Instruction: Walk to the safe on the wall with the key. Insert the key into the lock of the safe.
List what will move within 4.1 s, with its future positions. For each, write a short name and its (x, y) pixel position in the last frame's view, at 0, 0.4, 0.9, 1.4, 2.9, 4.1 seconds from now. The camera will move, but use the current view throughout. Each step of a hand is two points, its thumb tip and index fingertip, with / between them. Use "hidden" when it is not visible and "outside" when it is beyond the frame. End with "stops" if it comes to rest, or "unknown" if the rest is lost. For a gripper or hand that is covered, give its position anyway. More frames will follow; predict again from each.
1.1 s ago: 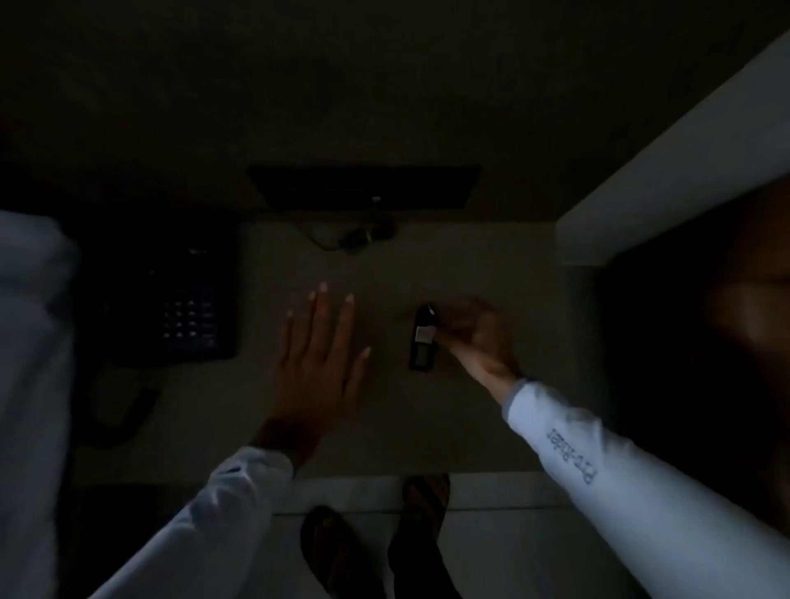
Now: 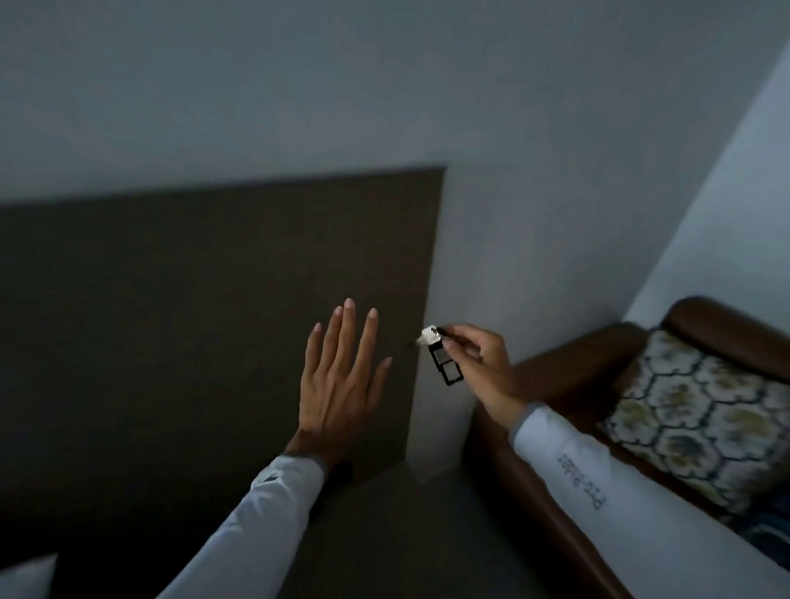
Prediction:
silver key with black fob: (439, 353) outside hidden hidden hidden hidden
left hand: (384, 356)/(366, 313) outside unknown
right hand: (446, 345)/(438, 333) outside unknown

